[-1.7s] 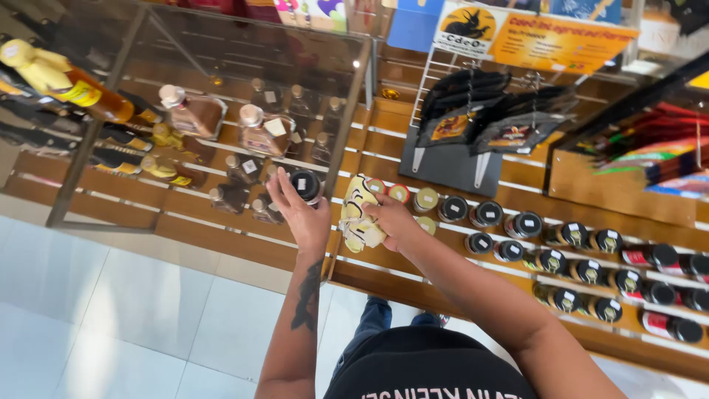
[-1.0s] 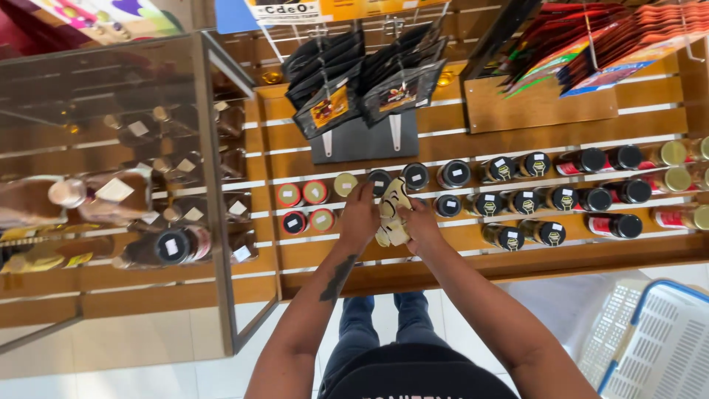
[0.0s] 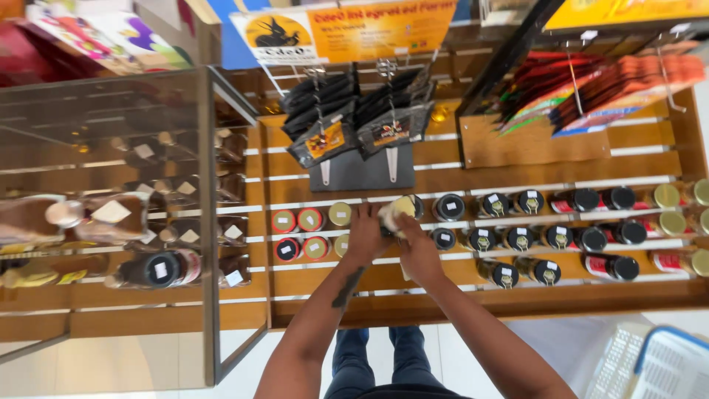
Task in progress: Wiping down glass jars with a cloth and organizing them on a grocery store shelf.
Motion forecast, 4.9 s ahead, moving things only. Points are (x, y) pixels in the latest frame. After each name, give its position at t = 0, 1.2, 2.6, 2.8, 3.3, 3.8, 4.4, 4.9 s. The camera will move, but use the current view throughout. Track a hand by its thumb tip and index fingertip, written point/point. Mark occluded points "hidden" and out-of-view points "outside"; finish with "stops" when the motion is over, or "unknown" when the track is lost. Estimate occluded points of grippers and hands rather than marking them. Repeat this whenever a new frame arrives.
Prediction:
yellow patterned cloth: (401, 215) (349, 288) (353, 265) (373, 286) (365, 266) (282, 266) (382, 268) (375, 290)
large black-lidded jar: (383, 221) (323, 270) (312, 260) (329, 274) (312, 264) (319, 273) (343, 277) (337, 264)
left hand: (394, 242)/(381, 206) (341, 296)/(315, 231) (346, 291)/(306, 228) (355, 309)/(321, 237) (353, 289)/(302, 225) (360, 298)/(334, 248) (348, 333)/(325, 261) (368, 309)/(300, 232)
right hand: (404, 241)/(395, 217) (355, 234)/(342, 245) (356, 238)/(346, 225) (368, 236)/(356, 235) (362, 246)/(363, 234) (295, 302)/(287, 266) (373, 218)/(361, 241) (367, 231)/(354, 238)

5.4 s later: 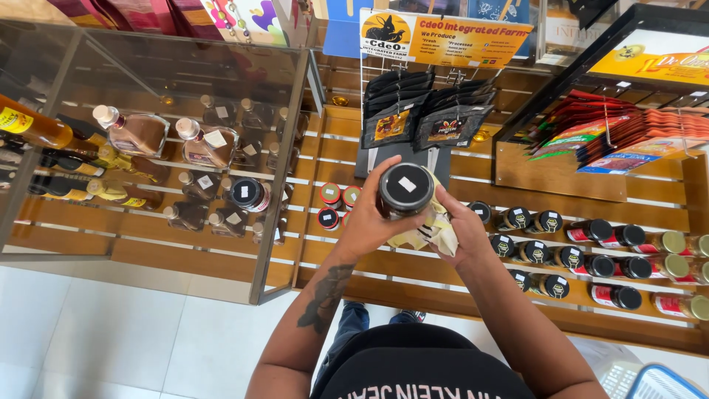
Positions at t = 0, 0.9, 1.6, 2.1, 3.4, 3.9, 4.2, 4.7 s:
yellow patterned cloth: (429, 229) (382, 224) (306, 228) (300, 229) (417, 240) (478, 248) (485, 252) (499, 221)
large black-lidded jar: (405, 191) (346, 200) (260, 226) (241, 224) (235, 226) stops
small black-lidded jar: hidden hidden (436, 235) (436, 235) (436, 235) (443, 239) (437, 238) (437, 217)
left hand: (428, 226)/(399, 158) (370, 226)/(323, 169) (282, 236)/(234, 213) (262, 232)/(216, 214) (395, 217)/(396, 198) (449, 246)/(443, 217) (445, 245)/(443, 220) (455, 221)/(444, 197)
right hand: (443, 188)/(426, 192) (388, 198)/(382, 191) (310, 209)/(313, 203) (305, 209)/(309, 204) (433, 227)/(430, 227) (496, 239)/(491, 240) (502, 242)/(500, 243) (503, 216)/(508, 203)

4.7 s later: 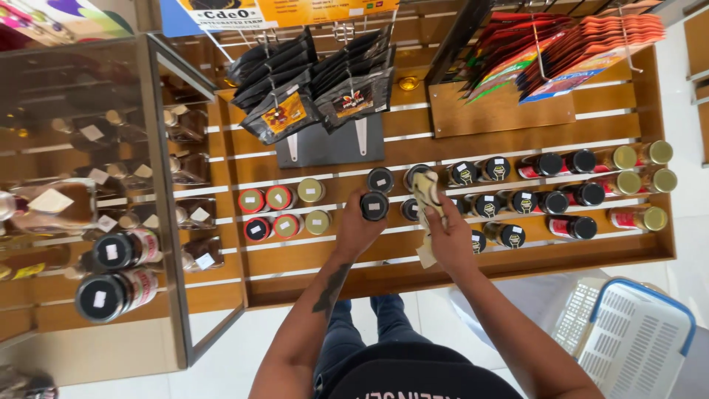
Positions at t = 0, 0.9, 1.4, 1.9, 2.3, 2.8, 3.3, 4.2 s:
yellow patterned cloth: (427, 214) (380, 221) (338, 214) (361, 223) (360, 227) (351, 230) (337, 235) (338, 237)
small black-lidded jar: (373, 206) (345, 211) (331, 206) (332, 210) (329, 218) (324, 213) (319, 213) (301, 231)
left hand: (384, 219)/(367, 192) (359, 240)/(339, 199) (340, 235)/(321, 191) (345, 251)/(321, 185) (343, 256)/(326, 193) (325, 242)/(308, 195) (320, 240)/(303, 197) (311, 260)/(293, 210)
right hand: (429, 209)/(434, 191) (392, 193)/(381, 195) (349, 213)/(341, 193) (370, 201)/(360, 198) (368, 205)/(358, 205) (362, 213)/(359, 198) (334, 227)/(340, 202) (334, 222)/(335, 214)

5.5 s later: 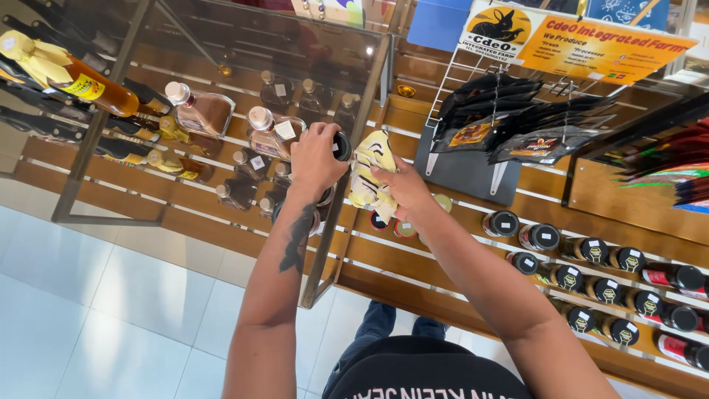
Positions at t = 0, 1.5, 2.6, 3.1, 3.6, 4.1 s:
yellow patterned cloth: (371, 175) (499, 241) (554, 261) (532, 223) (523, 221) (518, 273)
small black-lidded jar: (336, 145) (346, 156) stops
large black-lidded jar: (501, 224) (501, 224) (504, 229) (505, 223) (472, 207) (507, 237)
left hand: (336, 165)/(339, 130) (487, 243)/(496, 216) (512, 242)/(511, 212) (524, 244)/(522, 192) (498, 233)/(478, 189) (507, 268)/(533, 211)
right hand: (374, 171)/(383, 154) (502, 235)/(509, 228) (562, 259)/(567, 251) (538, 263)/(517, 232) (521, 253)/(523, 215) (525, 225)/(502, 228)

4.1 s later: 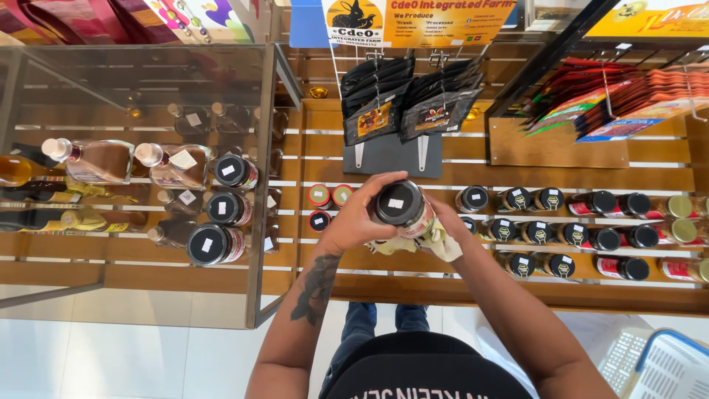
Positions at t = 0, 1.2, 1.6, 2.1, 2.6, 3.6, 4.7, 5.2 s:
yellow patterned cloth: (427, 237) (426, 228) (419, 233) (414, 231) (409, 226) (417, 211) (402, 229) (409, 222)
large black-lidded jar: (401, 207) (395, 197) (389, 199) (381, 196) (374, 189) (383, 194) (362, 202) (337, 205)
left hand: (399, 236)/(405, 178) (408, 231)/(379, 164) (406, 231)/(371, 163) (394, 228)/(366, 167) (399, 217)/(365, 167) (408, 228)/(372, 172) (389, 220)/(348, 179) (363, 217)/(326, 190)
right hand: (420, 190)/(404, 200) (423, 183)/(408, 192) (417, 189)/(405, 198) (412, 187)/(396, 197) (414, 189)/(400, 191) (422, 178)/(408, 186) (402, 199)/(396, 203) (423, 204)/(417, 210)

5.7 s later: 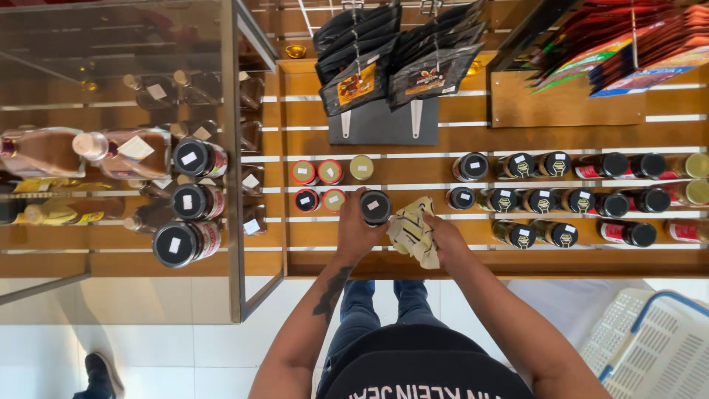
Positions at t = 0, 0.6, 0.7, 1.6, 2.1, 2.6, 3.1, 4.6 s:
yellow patterned cloth: (414, 232) (438, 223) (440, 222) (443, 221) (437, 223) (437, 224) (440, 228) (371, 220)
large black-lidded jar: (374, 207) (415, 180) (416, 174) (418, 157) (416, 167) (416, 164) (414, 157) (401, 171)
left hand: (390, 225)/(366, 190) (416, 197)/(415, 159) (415, 191)/(417, 153) (431, 170)/(415, 139) (405, 179)/(429, 154) (423, 179)/(418, 144) (419, 172)/(418, 137) (308, 201)/(293, 179)
right hand: (430, 213)/(427, 221) (452, 205)/(449, 207) (455, 205)/(450, 207) (461, 204)/(455, 208) (453, 204)/(447, 209) (449, 206)/(444, 211) (453, 210)/(447, 215) (383, 201)/(379, 200)

